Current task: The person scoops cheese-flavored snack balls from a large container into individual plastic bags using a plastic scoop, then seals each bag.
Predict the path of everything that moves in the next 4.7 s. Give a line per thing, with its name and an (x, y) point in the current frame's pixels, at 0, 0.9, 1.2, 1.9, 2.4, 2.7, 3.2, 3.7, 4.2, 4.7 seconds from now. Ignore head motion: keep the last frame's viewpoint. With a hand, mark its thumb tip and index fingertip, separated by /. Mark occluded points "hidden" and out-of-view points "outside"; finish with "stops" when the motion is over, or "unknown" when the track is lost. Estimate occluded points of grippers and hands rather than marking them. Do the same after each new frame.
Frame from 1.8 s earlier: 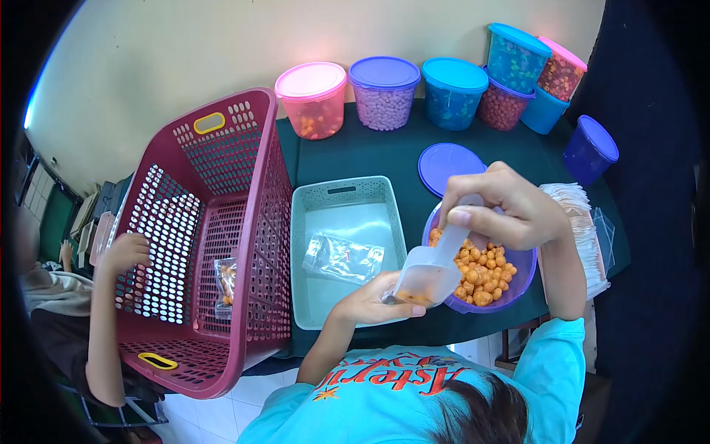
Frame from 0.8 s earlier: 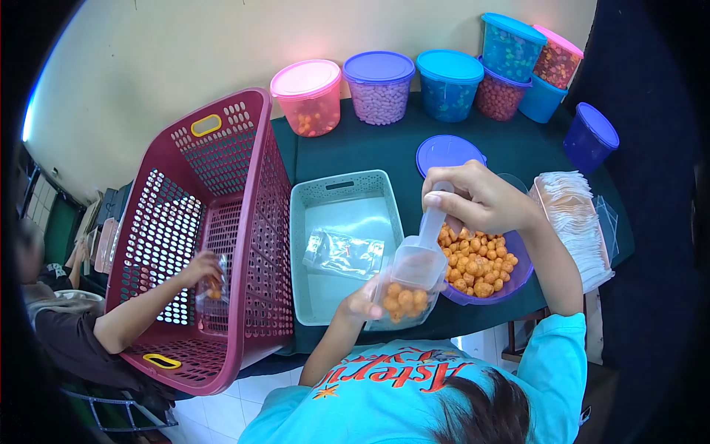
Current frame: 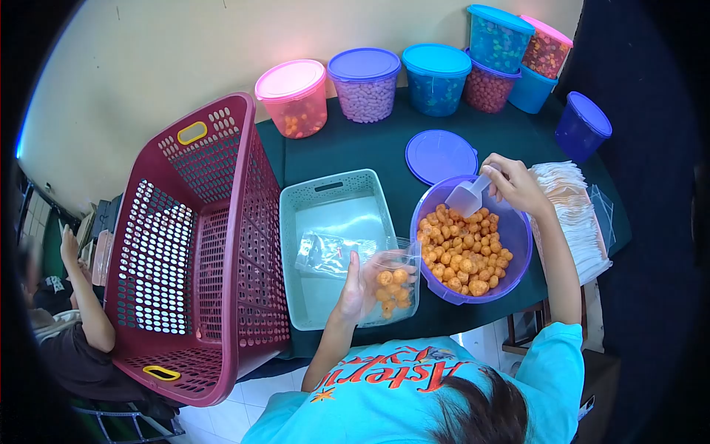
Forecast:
translucent plastic scoop: (468, 196) (457, 214) (460, 207) (424, 233) (413, 257) (428, 241) (484, 241) (477, 247) stops
clear zip bag of snack balls: (393, 284) (391, 283) (392, 285) (400, 290) (393, 288) (393, 284) (361, 261) (367, 263) (363, 258) (360, 257)
left hand: (347, 250)/(403, 253) (349, 250)/(401, 256) (351, 254)/(403, 262) (370, 257)/(417, 262) (410, 299)/(409, 262) (408, 299)/(408, 259) (374, 260)/(362, 231) (323, 306)/(343, 249) (342, 266)/(343, 231) (344, 264)/(349, 224)
right hand: (487, 168)/(485, 175) (484, 172)/(479, 186) (488, 168)/(484, 180) (442, 158)/(440, 177) (418, 207)/(423, 215) (464, 188)/(462, 198) (498, 268)/(504, 252) (390, 259)/(367, 230) (380, 258)/(372, 224) (370, 259)/(362, 222)

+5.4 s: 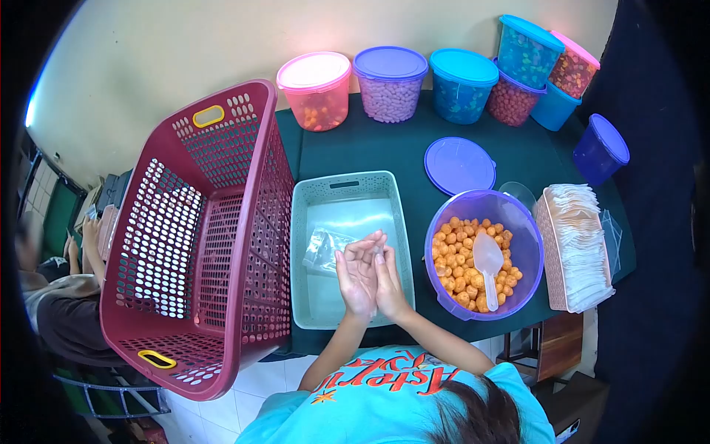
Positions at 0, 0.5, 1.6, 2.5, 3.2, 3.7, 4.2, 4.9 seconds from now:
clear zip bag of snack balls: (375, 266) (377, 267) (378, 311) (383, 316) (386, 314) (388, 320) (378, 319) (174, 245)
left hand: (330, 254)/(370, 244) (358, 274)/(359, 269) (349, 328)/(352, 327) (382, 329)/(381, 325) (387, 333)/(393, 319) (382, 327)/(385, 320) (356, 335)/(355, 332) (328, 327)/(313, 304)
right hand: (378, 256)/(372, 249) (404, 243)/(394, 252) (405, 317)/(404, 318) (402, 334)/(402, 324) (392, 325)/(403, 311) (395, 327)/(399, 320) (417, 337)/(419, 331) (239, 350)/(193, 310)

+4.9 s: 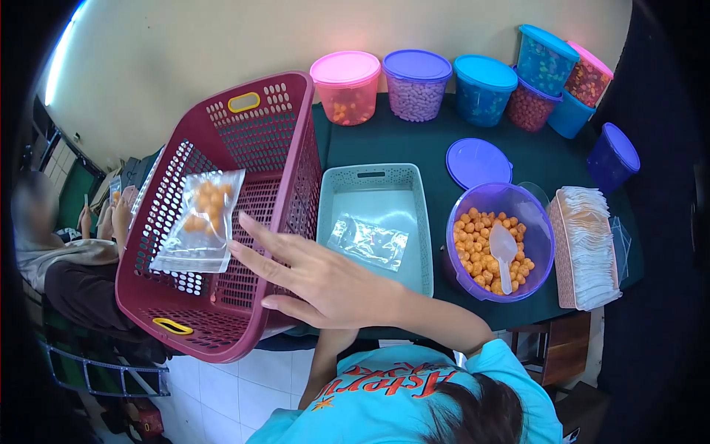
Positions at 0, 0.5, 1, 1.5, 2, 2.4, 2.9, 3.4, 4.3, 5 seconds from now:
clear zip bag of snack balls: (202, 220) (246, 248) stops
clear zip bag of snack balls: hidden hidden hidden (601, 218) (581, 237) (420, 309) (382, 318) (373, 333) (423, 313) (421, 323)
left hand: (353, 298)/(341, 276) (416, 296)/(416, 283) (450, 254)/(450, 251) (437, 257)/(438, 254) (408, 270)/(413, 265) (370, 276)/(425, 258) (346, 338)/(406, 268) (341, 354)/(401, 277) (395, 363)/(428, 292) (408, 361)/(449, 286)
right hand: (276, 299)/(241, 251) (566, 245)/(562, 237) (584, 226)/(584, 220) (600, 225)/(599, 220) (609, 236)/(606, 232) (453, 293)/(452, 284) (408, 304)/(422, 283) (387, 317)/(386, 309) (452, 311)/(450, 303) (450, 328)/(435, 305)

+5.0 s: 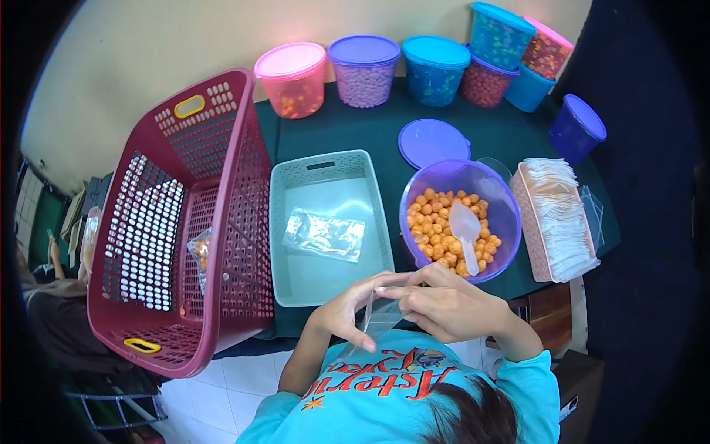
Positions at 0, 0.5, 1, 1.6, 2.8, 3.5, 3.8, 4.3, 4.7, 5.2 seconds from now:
translucent plastic scoop: (465, 230) (465, 230) (471, 219) (463, 197) (436, 185) (434, 212) (450, 221) (447, 223) (427, 229) (470, 204)
clear zip bag of snack balls: (377, 316) (383, 299) (381, 284) (409, 287) (411, 290) (395, 288) (402, 289) (389, 285) (396, 283) (393, 269)
left hand: (367, 359)/(406, 273) (395, 335)/(394, 259) (403, 320)/(380, 245) (420, 326)/(409, 254) (424, 328)/(414, 248) (415, 308)/(404, 248) (421, 313)/(413, 250) (419, 296)/(398, 235) (434, 281)/(407, 225) (413, 291)/(387, 230)
right hand: (411, 319)/(389, 296) (482, 248)/(491, 236) (488, 252)/(491, 229) (478, 200)/(479, 193) (459, 185)/(455, 181) (455, 206)/(457, 202) (471, 215)/(470, 209) (465, 212)/(466, 213) (446, 229)/(451, 210) (503, 202)/(493, 188)

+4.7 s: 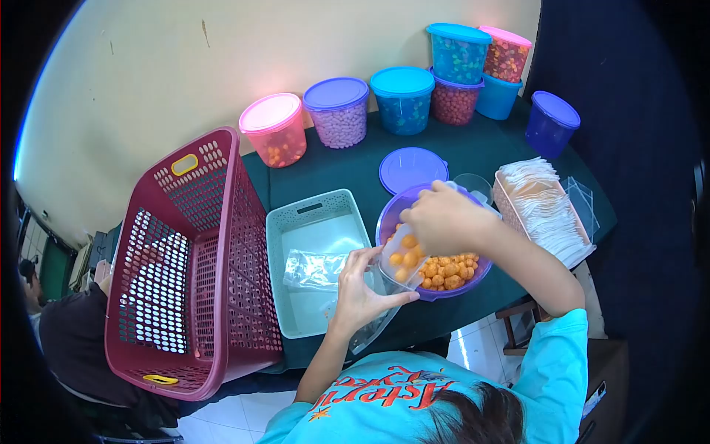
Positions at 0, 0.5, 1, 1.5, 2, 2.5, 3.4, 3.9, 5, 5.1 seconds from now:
translucent plastic scoop: (405, 251) (439, 221) (458, 248) (422, 256) (434, 236) (417, 233) (362, 195) (350, 201) (335, 172) (337, 176)
clear zip bag of snack balls: (379, 302) (375, 290) (385, 299) (374, 301) (387, 284) (393, 270) (362, 237) (353, 240) stops
left hand: (414, 296)/(383, 250) (397, 308)/(365, 256) (407, 325)/(378, 265) (401, 316)/(372, 264) (416, 296)/(387, 242) (412, 258)/(394, 218) (357, 213)/(368, 199) (373, 242)/(367, 208) (362, 247)/(358, 210) (360, 247)/(358, 212)
right hand: (416, 247)/(419, 229) (464, 213)/(453, 203) (470, 235)/(466, 234) (433, 244)/(437, 246) (446, 215)/(449, 217) (429, 219)/(431, 218) (358, 179)/(354, 179) (355, 185)/(342, 188) (329, 140)/(333, 148) (333, 144)/(336, 150)

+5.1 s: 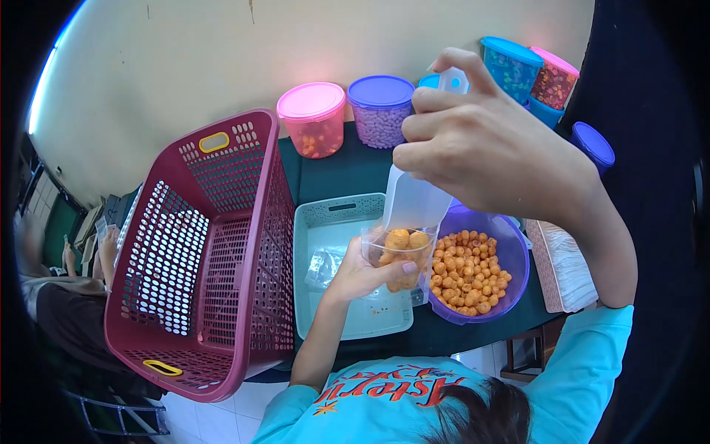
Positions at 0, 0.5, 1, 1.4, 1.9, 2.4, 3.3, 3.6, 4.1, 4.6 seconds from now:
translucent plastic scoop: (417, 198) (413, 203) (472, 278) stops
clear zip bag of snack balls: (401, 262) (400, 268) (377, 293) (380, 287) (381, 283) (368, 299) (375, 320) (373, 324) (379, 325) (381, 339)
left hand: (412, 268)/(411, 229) (408, 265)/(410, 234) (382, 290)/(384, 264) (369, 330)/(364, 265) (376, 313)/(367, 263) (363, 325)/(355, 269) (353, 311)/(359, 309) (352, 310)/(359, 304) (375, 319)/(375, 313) (378, 336)/(378, 330)
right hand: (423, 162)/(425, 170) (424, 170)/(414, 174) (492, 267)/(496, 247) (402, 298)/(391, 252) (403, 285)/(390, 245) (375, 318)/(375, 272) (399, 300)/(393, 300) (396, 310)/(391, 304) (385, 323)/(385, 314) (390, 332)/(392, 325)

